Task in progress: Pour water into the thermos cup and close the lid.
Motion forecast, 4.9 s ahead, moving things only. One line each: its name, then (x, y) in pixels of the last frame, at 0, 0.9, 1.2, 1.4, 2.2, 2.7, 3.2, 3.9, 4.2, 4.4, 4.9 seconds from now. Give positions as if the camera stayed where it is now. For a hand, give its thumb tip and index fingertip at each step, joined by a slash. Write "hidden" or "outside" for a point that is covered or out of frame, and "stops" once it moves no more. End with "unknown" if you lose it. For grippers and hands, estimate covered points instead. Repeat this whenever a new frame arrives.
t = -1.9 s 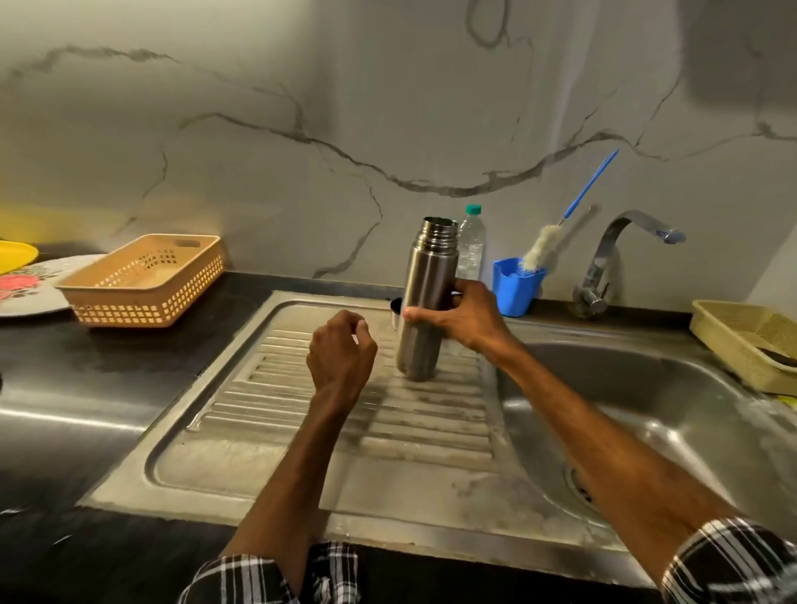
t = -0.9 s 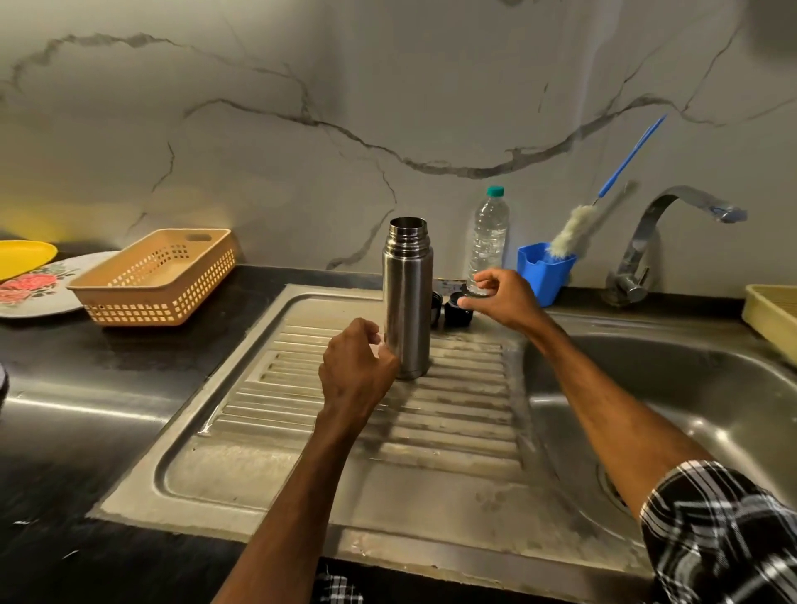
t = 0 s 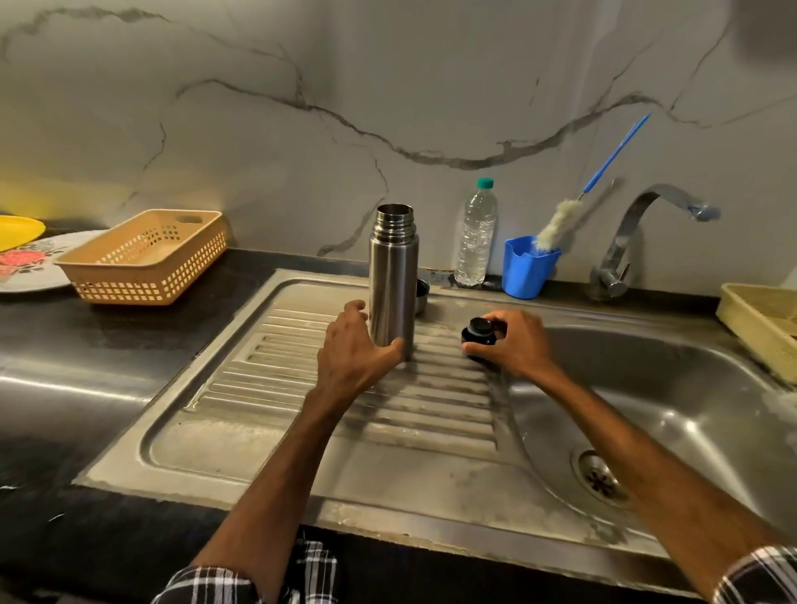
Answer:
steel thermos cup lid: (421, 296) (417, 282) (427, 310) (431, 328) stops
clear plastic water bottle: (476, 237) (476, 237) (476, 237) (476, 237) (475, 235) (480, 226) (544, 235) (541, 343) (534, 354) (526, 370) (537, 379)
teal bottle cap: (484, 183) (484, 183) (484, 183) (484, 183) (485, 182) (497, 169) (578, 120) (560, 221) (556, 228) (547, 204) (429, 395)
left hand: (411, 340)/(365, 303) (412, 342)/(360, 294) (413, 344)/(364, 298) (413, 346)/(365, 298) (403, 330)/(364, 290) (388, 301)/(354, 277) (533, 152)/(512, 150) (587, 218)/(552, 209) (587, 217)/(540, 224) (585, 197)/(521, 198) (457, 406)/(436, 385)
right hand: (463, 349)/(478, 332) (405, 305)/(417, 282) (428, 314)/(434, 282) (430, 333)/(433, 299) (453, 223)/(500, 207) (463, 213)/(499, 207) (514, 207)/(542, 191) (496, 321)/(539, 283) (493, 330)/(544, 302) (482, 344)/(529, 314) (494, 354)/(533, 320)

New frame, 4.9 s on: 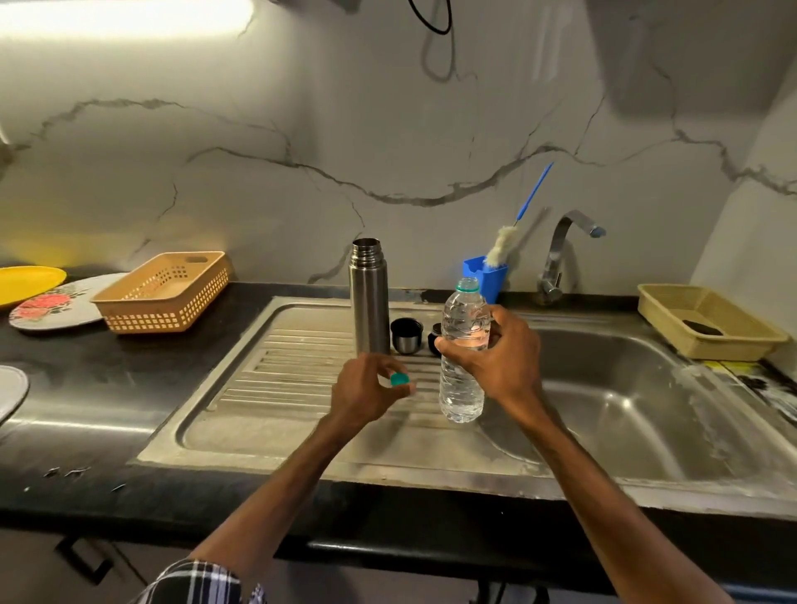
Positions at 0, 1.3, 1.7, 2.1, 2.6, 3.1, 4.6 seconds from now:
stainless steel thermos body: (370, 303) (370, 304) (373, 315) (372, 317) (386, 317) stops
clear plastic water bottle: (464, 352) (448, 294) (442, 293) (441, 291) (460, 283) (475, 261) (484, 248)
left hand: (421, 387)/(405, 374) (396, 295)/(363, 273) (397, 304)/(369, 278) (398, 309)/(368, 274) (409, 313)/(376, 271) stops
right hand: (438, 339)/(465, 315) (423, 286)/(446, 261) (416, 290)/(433, 262) (415, 296)/(424, 265) (438, 295)/(439, 244) (451, 275)/(438, 226) (464, 263)/(442, 218)

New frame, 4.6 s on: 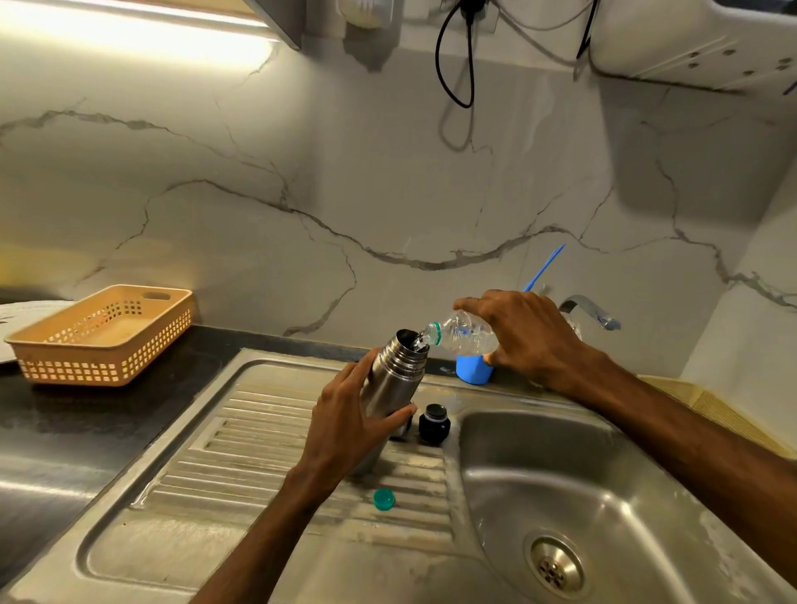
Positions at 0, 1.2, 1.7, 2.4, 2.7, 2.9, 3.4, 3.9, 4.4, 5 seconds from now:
clear plastic water bottle: (504, 336) (513, 331) (519, 325) (523, 321) (523, 319) (524, 318) (524, 312) (526, 306) (525, 302) (525, 297)
right hand: (477, 348)/(456, 294) (483, 345)/(463, 288) (487, 340)/(466, 283) (487, 337)/(470, 280) (490, 335)/(470, 277) (490, 335)/(470, 277) (491, 327)/(471, 270) (494, 325)/(473, 267) (498, 321)/(471, 268) (497, 315)/(469, 264)

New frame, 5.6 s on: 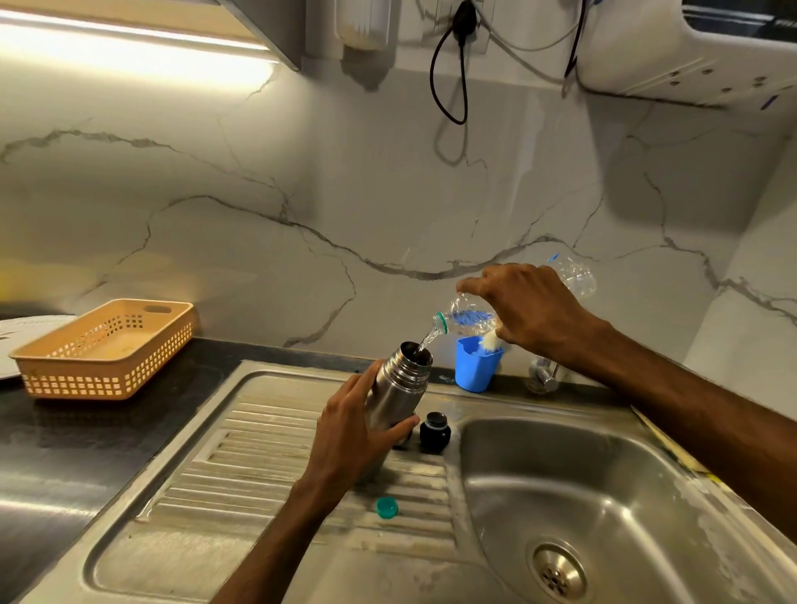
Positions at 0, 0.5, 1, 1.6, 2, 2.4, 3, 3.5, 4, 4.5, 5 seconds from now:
stainless steel thermos body: (391, 411) (392, 411) (385, 412) (369, 409) stops
clear plastic water bottle: (514, 300) (498, 296) (457, 270) (436, 267) (486, 390) (528, 471) (554, 499) (566, 497) (569, 496) (573, 504) (585, 508)
teal bottle cap: (387, 507) (387, 507) (387, 507) (387, 507) (387, 507) (422, 485) (475, 451) (520, 422) (535, 434) (540, 434) (551, 426)
left hand: (419, 419)/(382, 359) (420, 420)/(382, 359) (417, 414)/(378, 358) (400, 406)/(362, 357) (392, 403)/(356, 368) (412, 495)/(413, 471) (405, 496)/(418, 497) (508, 423)/(507, 408) (522, 433)/(517, 423) (531, 440)/(530, 416) (544, 423)/(537, 413)
right hand: (489, 319)/(457, 273) (478, 315)/(444, 285) (443, 304)/(408, 288) (420, 295)/(380, 274) (448, 398)/(460, 346) (478, 463)/(497, 409) (489, 490)/(511, 437) (500, 491)/(516, 436) (507, 494)/(517, 441) (510, 493)/(522, 442) (512, 486)/(526, 447)

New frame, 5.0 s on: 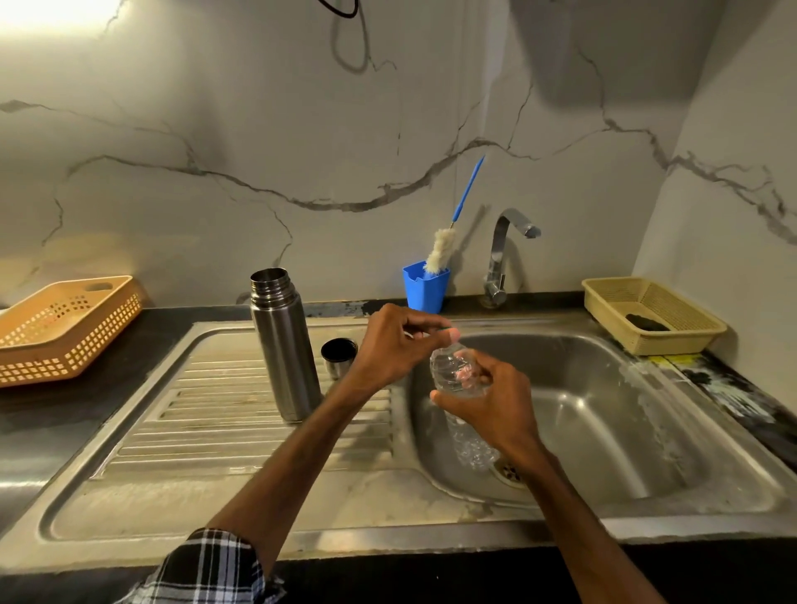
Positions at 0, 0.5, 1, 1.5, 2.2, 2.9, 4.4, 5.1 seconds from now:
stainless steel thermos body: (286, 346) (286, 346) (286, 346) (286, 346) (286, 346) (282, 345) (314, 350) (311, 351)
black thermos stopper: (380, 361) (380, 361) (380, 361) (380, 361) (380, 361) (378, 359) (326, 292) (326, 290)
clear plastic water bottle: (462, 403) (429, 396) (361, 273) (332, 268) (334, 264) (298, 242) stops
teal bottle cap: (445, 334) (446, 329) (395, 219) (355, 227) (356, 223) (339, 224) stops
left hand: (457, 333)/(454, 325) (453, 333)/(465, 315) (324, 280)/(319, 271) (218, 282)/(215, 281) (236, 291)/(236, 291) (311, 321)/(273, 302) (340, 350)/(316, 309) (338, 349)/(314, 308)
right hand: (432, 396)/(445, 359) (441, 408)/(440, 354) (388, 293)/(414, 272) (357, 283)/(376, 269) (360, 282)/(383, 269) (365, 371)/(387, 346) (312, 311)/(311, 272) (315, 319)/(302, 287)

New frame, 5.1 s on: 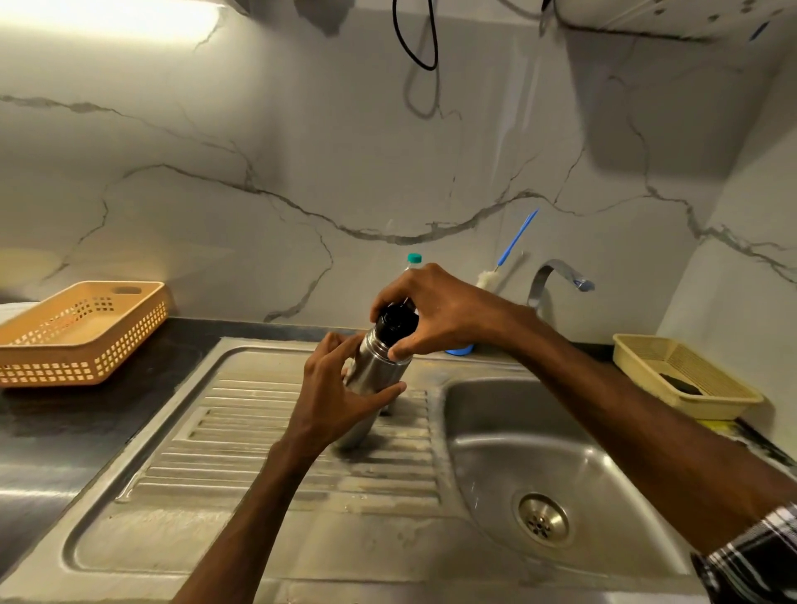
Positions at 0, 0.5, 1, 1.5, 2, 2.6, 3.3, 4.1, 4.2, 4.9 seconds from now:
black thermos stopper: (397, 324) (400, 323) (403, 335) (398, 326) (392, 323) (386, 323) (377, 318) (373, 317) (375, 318) hidden
steel thermos cup lid: (387, 406) (387, 406) (387, 406) (387, 406) (387, 406) (387, 406) (387, 406) (391, 382) (401, 367) (401, 324)
left hand: (402, 385)/(374, 339) (404, 386)/(377, 340) (405, 388)/(377, 344) (402, 386)/(376, 344) (399, 384)/(372, 339) (393, 383)/(369, 339) (392, 374)/(361, 338) (386, 375)/(358, 341) (389, 376)/(361, 341) (403, 387)/(378, 342)
right hand: (388, 352)/(375, 318) (378, 339)/(384, 317) (368, 320)/(418, 323) (371, 346)/(383, 319) (386, 345)/(371, 311) (382, 349)/(368, 310) (359, 338)/(384, 295) (367, 399)/(381, 367) (383, 387)/(397, 350) (392, 350)/(380, 297)

